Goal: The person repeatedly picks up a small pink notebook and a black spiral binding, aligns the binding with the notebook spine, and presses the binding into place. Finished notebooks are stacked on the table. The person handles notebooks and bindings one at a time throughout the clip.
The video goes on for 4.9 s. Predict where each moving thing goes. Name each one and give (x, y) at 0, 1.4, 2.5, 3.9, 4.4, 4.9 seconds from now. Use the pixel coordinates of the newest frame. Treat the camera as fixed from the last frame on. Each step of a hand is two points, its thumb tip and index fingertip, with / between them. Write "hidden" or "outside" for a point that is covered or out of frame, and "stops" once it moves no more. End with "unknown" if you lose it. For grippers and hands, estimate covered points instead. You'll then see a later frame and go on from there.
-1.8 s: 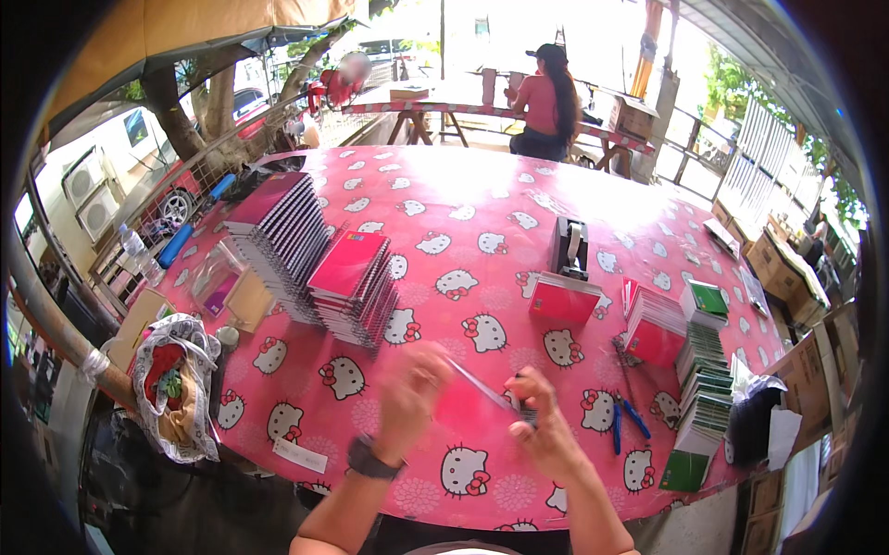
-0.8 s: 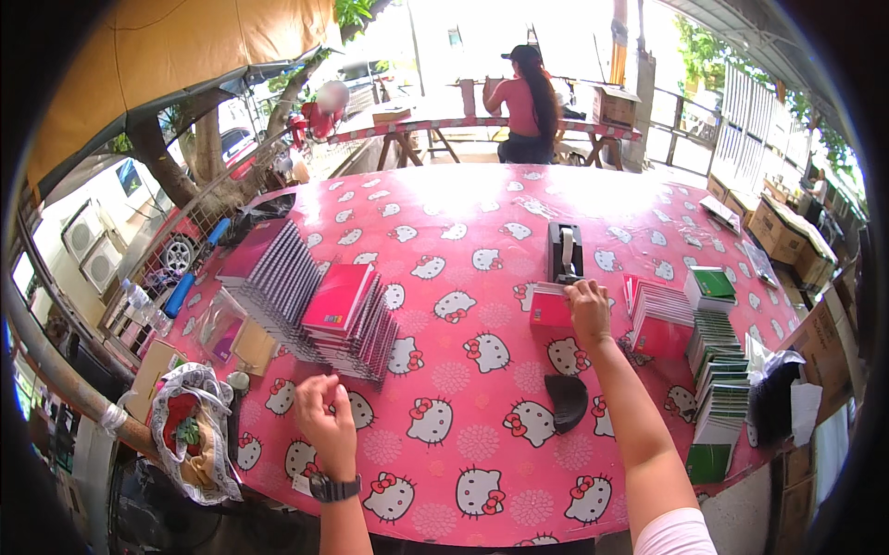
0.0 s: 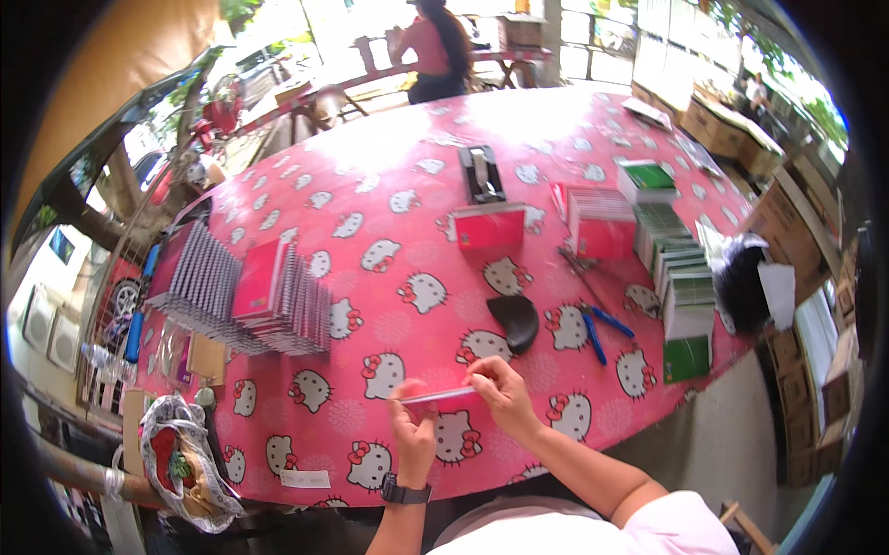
small pink notebook: (442, 398) (456, 395) (459, 402) (466, 413) (471, 413) (477, 409)
black curved pressing tool: (514, 321) (514, 321) (514, 321) (504, 374) (480, 377) (496, 332)
black spiral binding: hidden (529, 367) (530, 390) (500, 407) (491, 404) (497, 390)
left hand: (433, 407)/(418, 387) (474, 391)/(477, 381) (508, 403)/(497, 387) (457, 399)/(424, 363) (438, 394)/(426, 370) (439, 395)/(438, 377)
right hand: (473, 376)/(470, 375) (519, 381)/(509, 368) (515, 378)/(519, 365) (509, 394)/(494, 376) (484, 388)/(476, 370) (483, 365)/(481, 330)

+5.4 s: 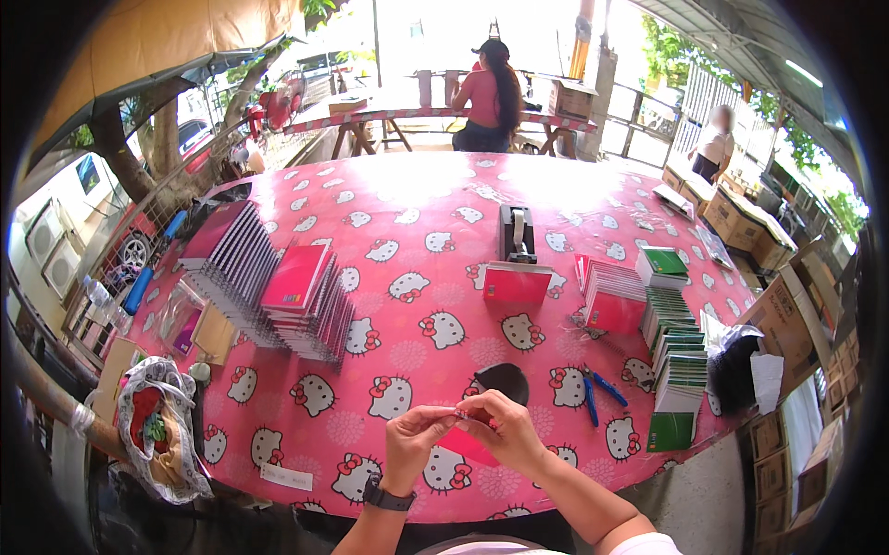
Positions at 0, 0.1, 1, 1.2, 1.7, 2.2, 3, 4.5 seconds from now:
small pink notebook: (467, 438) (467, 440) (308, 296) (300, 278) (295, 273) stops
small pink notebook: (515, 286) (515, 286) (515, 286) (515, 286) (515, 286) (509, 283) (462, 432) (454, 437)
black spiral binding: (465, 415) (465, 416) (338, 282) hidden hidden hidden hidden hidden
black spiral binding: hidden hidden hidden hidden hidden hidden (507, 401) (510, 429)
left hand: (449, 419)/(450, 410) (450, 423)/(451, 413) (304, 226)/(309, 218) (332, 240)/(324, 226) (494, 279)/(495, 267) (487, 275)/(489, 269) (466, 432)/(467, 416) (478, 434)/(466, 422)
right hand: (460, 424)/(462, 408) (456, 426)/(464, 410) (488, 422)/(486, 382) (485, 418)/(484, 390) (512, 386)/(514, 378) (544, 368)/(544, 360) (510, 407)/(503, 387) (510, 438)/(500, 421)

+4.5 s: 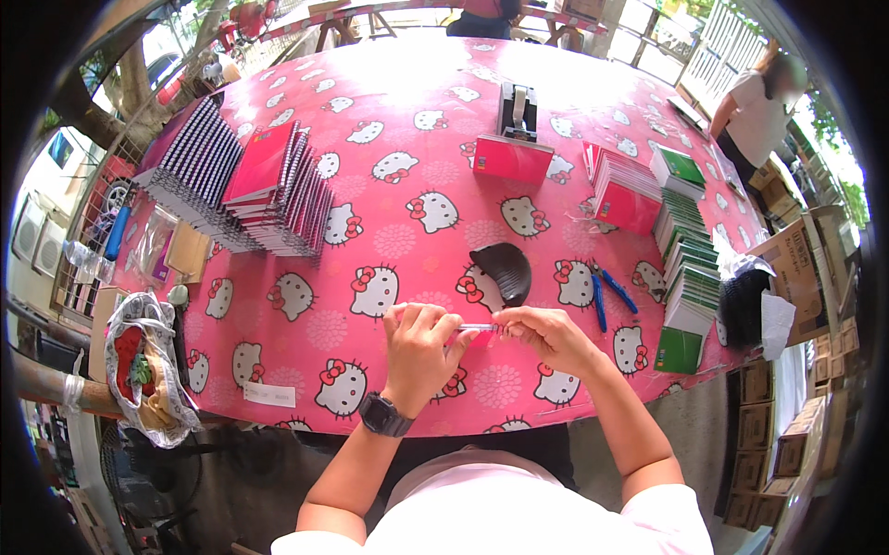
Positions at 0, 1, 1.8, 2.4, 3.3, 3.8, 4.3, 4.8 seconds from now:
small pink notebook: (447, 337) (442, 338) (441, 348) (441, 360) (457, 353) (462, 347) (472, 333) (467, 342)
black curved pressing tool: (504, 271) (481, 271) (532, 311) (501, 336) (475, 315) (462, 322) (488, 282) (488, 282)
black spiral binding: (511, 329) (496, 354) (515, 350) (507, 361) (484, 354) (485, 346) (471, 303) (468, 313)
left hand: (475, 334)/(461, 319) (488, 358)/(481, 344) (481, 357)/(477, 339) (461, 359)/(460, 333) (416, 332)/(412, 309) (420, 333)/(419, 309) (457, 316)/(460, 298) (464, 325)/(465, 314)
right hand: (510, 340)/(500, 319) (480, 301)/(484, 262) (559, 331)/(518, 312) (506, 347)/(489, 329) (482, 333)/(464, 315) (469, 332)/(454, 310) (464, 322)/(466, 291) (460, 327)/(476, 309)

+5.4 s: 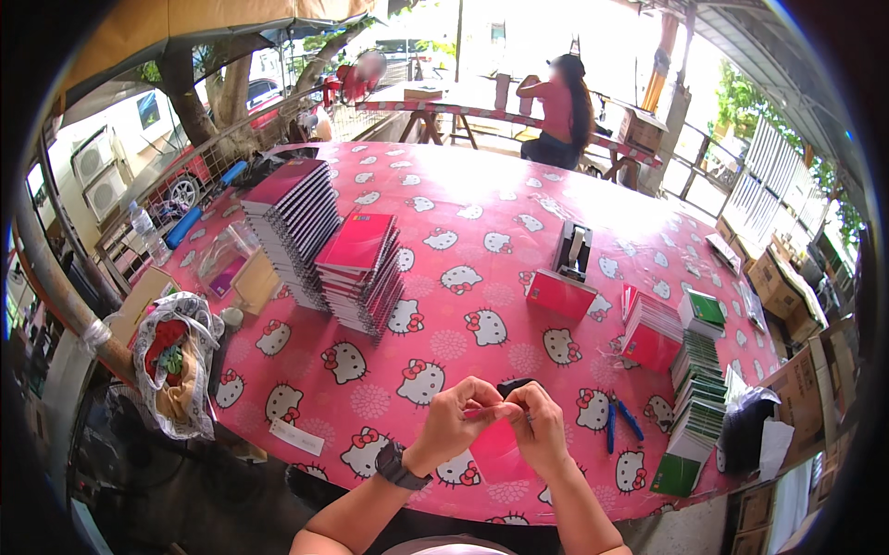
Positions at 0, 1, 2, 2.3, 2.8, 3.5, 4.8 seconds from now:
small pink notebook: (500, 447) (358, 241) stops
small pink notebook: (561, 296) (561, 296) (561, 296) (561, 296) (561, 296) (553, 305) (467, 443)
left hand: (506, 409)/(497, 399) (343, 258)/(332, 245) (305, 263)/(319, 256) (305, 267)/(321, 261) (297, 264)/(312, 256) (268, 277)/(264, 260) (476, 448)/(495, 443)
right hand: (500, 404)/(508, 400) (484, 351)/(487, 334) (396, 225)/(392, 227) (392, 226)/(391, 229) (387, 225)/(392, 227) (575, 310)/(581, 306) (631, 413)/(627, 411)

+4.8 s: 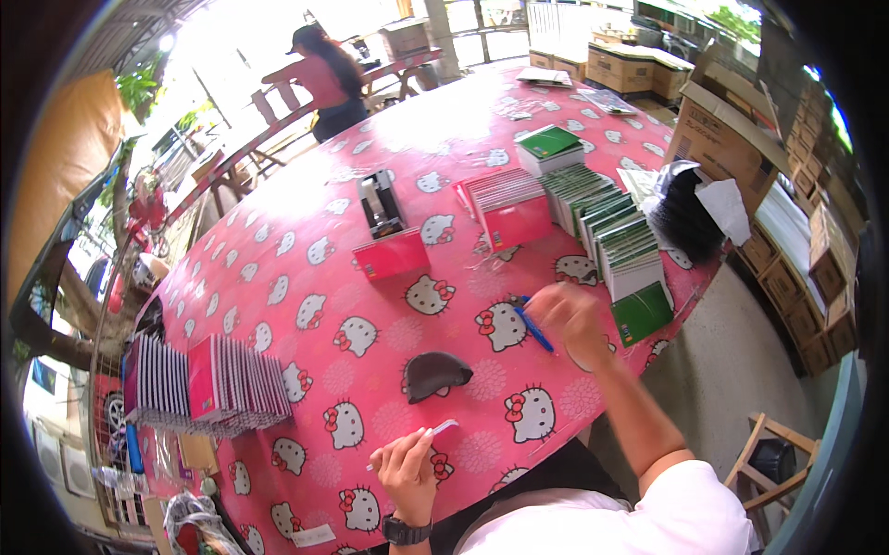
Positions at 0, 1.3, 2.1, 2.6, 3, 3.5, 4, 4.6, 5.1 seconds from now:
black spiral binding: hidden hidden hidden hidden hidden (480, 401) (479, 409) (486, 430) (485, 441)
bunch of black spiral bindings: hidden (686, 202) (618, 145) (509, 254) (510, 263) stops
left hand: (425, 445)/(432, 432) (440, 449)/(441, 437) (436, 450)/(437, 439) (435, 445)/(437, 432) (438, 435)/(434, 425) (442, 432)/(438, 424) (457, 435)/(443, 420) (469, 443)/(460, 433) (448, 449)/(428, 441)
right hand: (539, 308)/(535, 306) (695, 224)/(700, 204) (617, 165)/(612, 129) (520, 253)/(521, 243) (514, 256)/(486, 235) (477, 410)/(466, 405) (471, 415)/(447, 396) (481, 414)/(419, 377) (458, 416)/(432, 389)

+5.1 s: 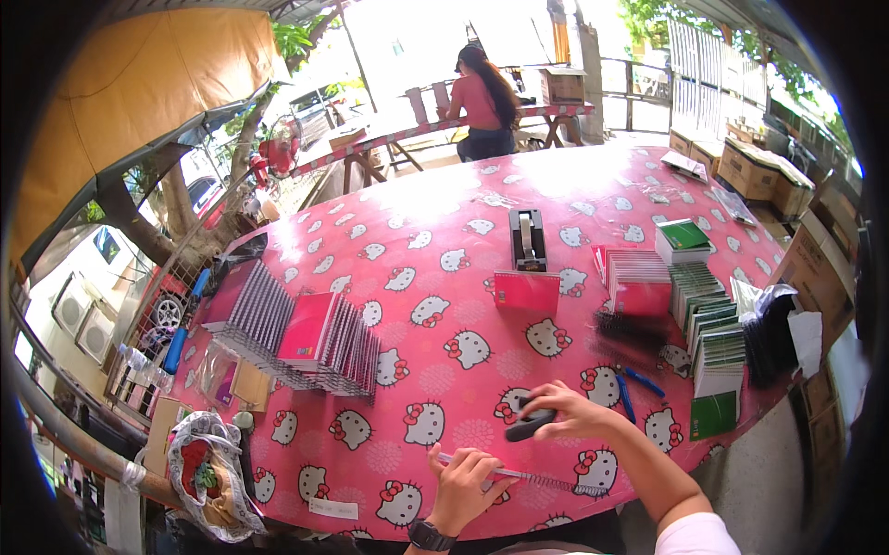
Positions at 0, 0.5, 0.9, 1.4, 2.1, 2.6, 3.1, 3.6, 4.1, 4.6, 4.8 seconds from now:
small pink notebook: (476, 473) (479, 474) (477, 479) (471, 475) (482, 465) (525, 463) (509, 469) (508, 470) (505, 484) (483, 474) (342, 370)
black curved pressing tool: (529, 419) (536, 451) (530, 469) (514, 476) (506, 457) (550, 387) (544, 390) stops
black spiral binding: (549, 481) (542, 480) (543, 482) (514, 487) (525, 471) (535, 452) (510, 453) (505, 448) (499, 461) (474, 439) (359, 346)
left hand: (512, 478)/(499, 465) (511, 479)/(501, 467) (508, 481)/(501, 461) (471, 476)/(453, 445) (465, 460)/(457, 439) (485, 463)/(485, 445) (485, 456)/(486, 447) (491, 453)/(489, 445) (490, 463)/(487, 456) (467, 437)/(462, 433) (326, 306)/(334, 305)
right hand: (535, 452)/(520, 421) (535, 469)/(527, 452) (543, 480)/(524, 464) (522, 488)/(508, 469) (519, 474)/(505, 457) (539, 410)/(544, 377) (500, 455)/(497, 442) (500, 461)/(501, 442) (488, 467)/(500, 453) (481, 461)/(482, 430) (530, 421)/(543, 378)

